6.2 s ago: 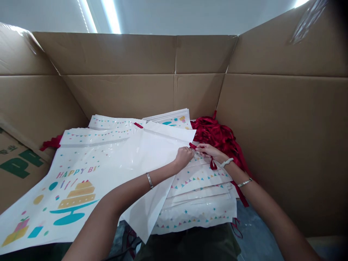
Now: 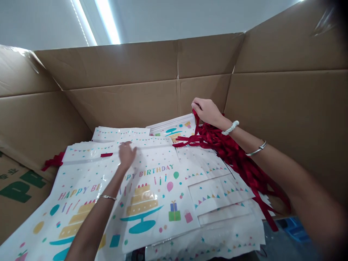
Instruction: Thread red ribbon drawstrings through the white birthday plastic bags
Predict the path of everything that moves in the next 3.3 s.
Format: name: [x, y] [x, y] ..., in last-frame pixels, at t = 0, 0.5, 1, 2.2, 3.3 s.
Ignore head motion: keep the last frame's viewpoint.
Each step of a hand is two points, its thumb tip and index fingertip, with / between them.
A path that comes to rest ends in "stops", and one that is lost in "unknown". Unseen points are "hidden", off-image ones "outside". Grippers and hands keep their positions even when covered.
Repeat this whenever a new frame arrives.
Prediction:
white birthday plastic bag: [148, 192] [147, 194] hidden [134, 204] [136, 204]
red ribbon drawstring: [182, 144] [187, 142] hidden [188, 152] [188, 150]
thin metal threading rod: [228, 169] [228, 169] [228, 169] [214, 163] [213, 160]
left hand: [135, 147]/[131, 143] [181, 139]/[183, 141] unknown
right hand: [194, 104]/[194, 110] [201, 105]/[201, 111] [200, 106]/[198, 112] [176, 153]/[176, 155] [178, 153]/[176, 154]

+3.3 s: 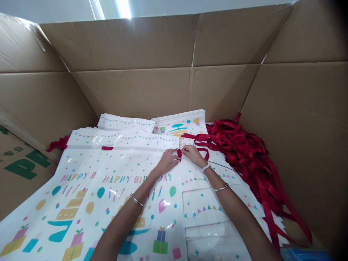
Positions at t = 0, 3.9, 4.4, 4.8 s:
red ribbon drawstring: [193, 152] [186, 163] [184, 161] [180, 157]

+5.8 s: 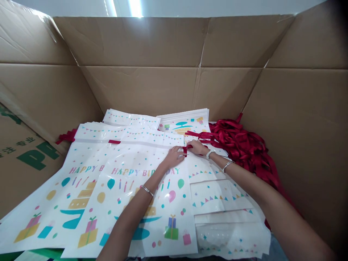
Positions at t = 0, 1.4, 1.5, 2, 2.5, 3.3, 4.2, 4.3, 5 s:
red ribbon drawstring: [188, 149] [190, 148] [191, 147] [194, 147] [197, 149] [189, 148] stops
right hand: [188, 149]/[188, 150] [193, 137]/[192, 140] [192, 138]/[193, 141] [206, 147]/[214, 151] [212, 154]/[213, 155] [198, 149]/[196, 149] [192, 147]/[191, 147] [189, 147]/[189, 147] [194, 143]/[195, 143]

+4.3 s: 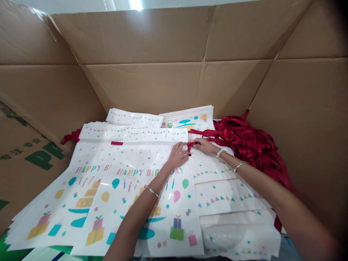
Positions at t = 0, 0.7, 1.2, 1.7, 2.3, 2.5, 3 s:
right hand: [194, 145]/[193, 146] [199, 142]/[199, 141] [206, 147]/[205, 148] [200, 147]/[199, 148] [195, 149]/[193, 144] [191, 148]/[191, 142] [190, 148]/[188, 142]

